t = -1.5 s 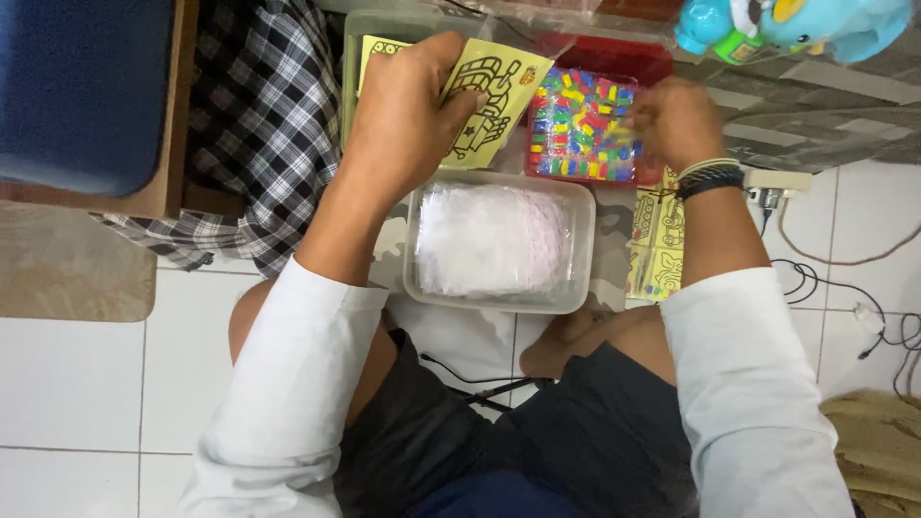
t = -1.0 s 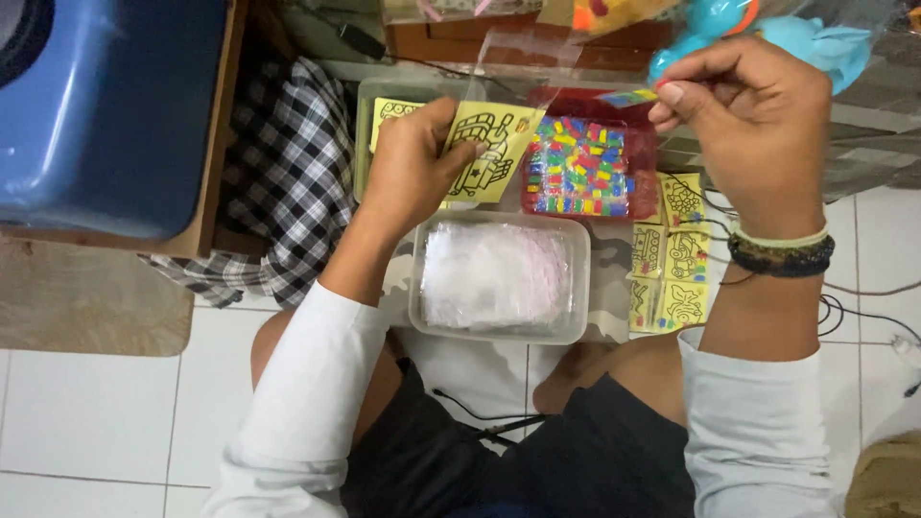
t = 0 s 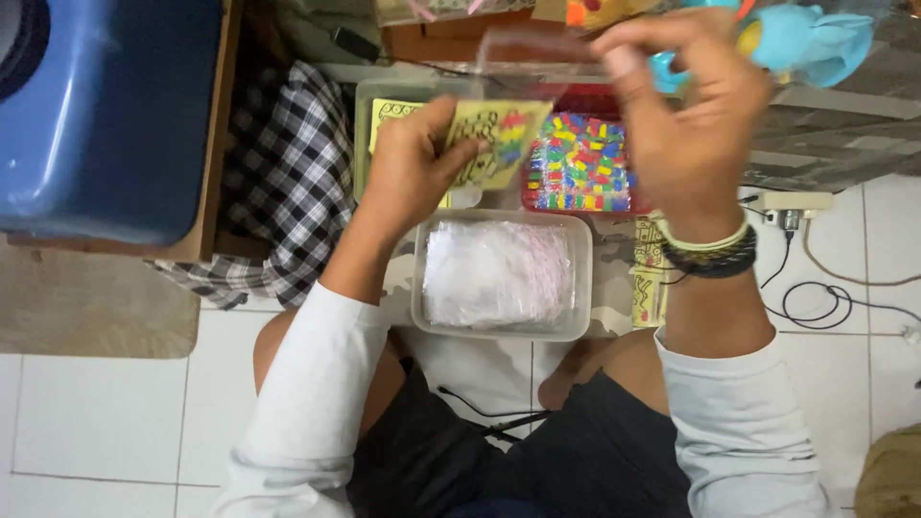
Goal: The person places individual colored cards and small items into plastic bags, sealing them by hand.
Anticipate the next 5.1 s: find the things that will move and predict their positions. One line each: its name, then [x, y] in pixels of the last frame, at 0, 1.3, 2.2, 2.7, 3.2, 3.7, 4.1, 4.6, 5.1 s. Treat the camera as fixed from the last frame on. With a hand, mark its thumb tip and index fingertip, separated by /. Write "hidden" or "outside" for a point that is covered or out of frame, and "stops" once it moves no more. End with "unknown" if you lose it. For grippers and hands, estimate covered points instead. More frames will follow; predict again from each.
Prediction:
clear bag with yellow tank card: [494, 141] [396, 102] [529, 152] [523, 154] [513, 144] [518, 158] [517, 147] stops
strip of colored packets: [511, 135] [396, 114] [535, 159] [542, 161] [527, 154] hidden hidden hidden [511, 186]
small wooden stick: hidden hidden [579, 87] [539, 116] hidden hidden hidden hidden hidden
left hand: [482, 150]/[468, 140] [387, 114]/[366, 81] [515, 156]/[511, 137] [527, 151]/[529, 135] [513, 142]/[514, 121] [511, 135]/[519, 124] [500, 117]/[506, 116] [478, 104]/[449, 40] [494, 133]/[501, 100]
right hand: [602, 68]/[603, 50] [510, 145]/[510, 126] [587, 91]/[583, 59] [550, 106]/[551, 87] [550, 136]/[552, 100] [547, 131]/[550, 124] [552, 117]/[563, 91] [573, 83]/[558, 108] [564, 107]/[593, 25]

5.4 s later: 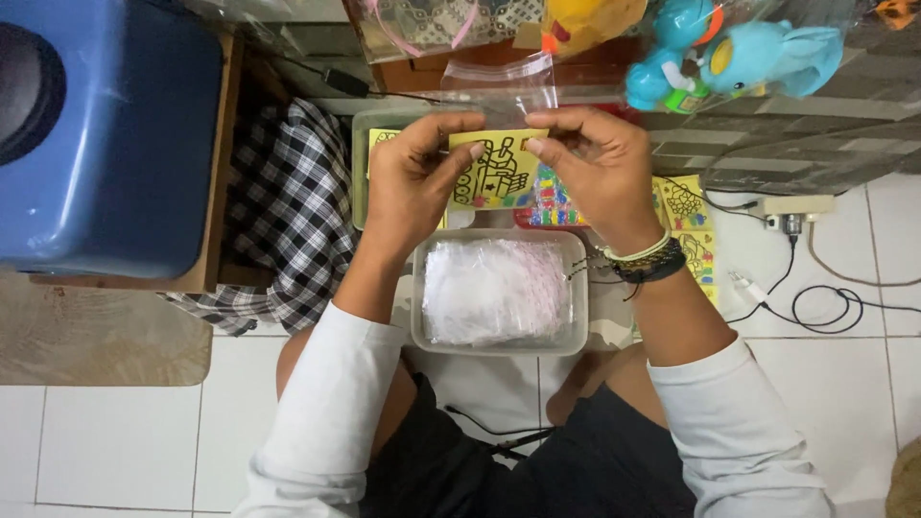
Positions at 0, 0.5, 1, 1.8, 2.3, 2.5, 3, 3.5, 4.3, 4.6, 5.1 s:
clear bag with yellow tank card: [497, 165] [493, 167] [500, 173] [507, 148] [551, 156] [578, 153] [779, 187] [724, 243] [651, 196] stops
strip of colored packets: [501, 203] [499, 195] [510, 216] [519, 193] [555, 201] [587, 197] [777, 207] [715, 266] [648, 218] [657, 204] hidden
left hand: [487, 149]/[489, 121] [470, 144]/[465, 133] [476, 168]/[473, 154] [478, 163]/[475, 146] [519, 182]/[515, 182] [526, 185]/[526, 184] [499, 264]/[504, 245] [482, 322]/[500, 295] [464, 341]/[483, 291] [471, 298]/[473, 273] [469, 293]/[475, 283]
right hand: [526, 146]/[529, 119] [537, 144]/[538, 132] [541, 136]/[548, 130] [549, 155]/[550, 137] [590, 162]/[593, 150] [621, 154]/[628, 141] [782, 186]/[796, 180] [752, 249]/[763, 228] [678, 212]/[667, 210] [716, 151]/[719, 140] [537, 256]/[533, 232]

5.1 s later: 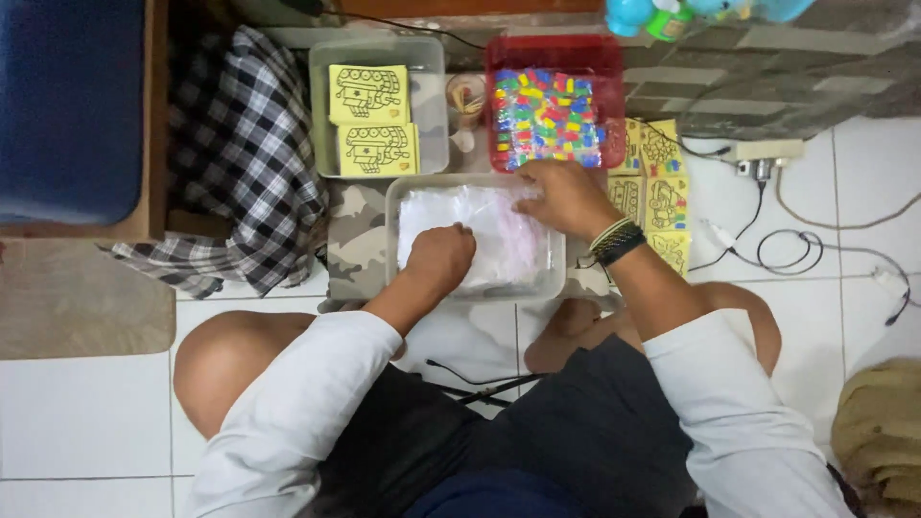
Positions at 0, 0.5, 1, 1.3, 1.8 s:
empty clear plastic bag: [475, 230] [481, 234] [488, 228] [499, 228] [507, 219]
left hand: [454, 249]/[460, 239] [455, 255]/[455, 241] [446, 257]/[440, 246] [476, 215]/[457, 182] [491, 221]/[476, 176]
right hand: [524, 209]/[521, 182] [519, 217]/[518, 203] [537, 193]/[531, 190] [538, 196]/[532, 192] [544, 207]/[540, 212]

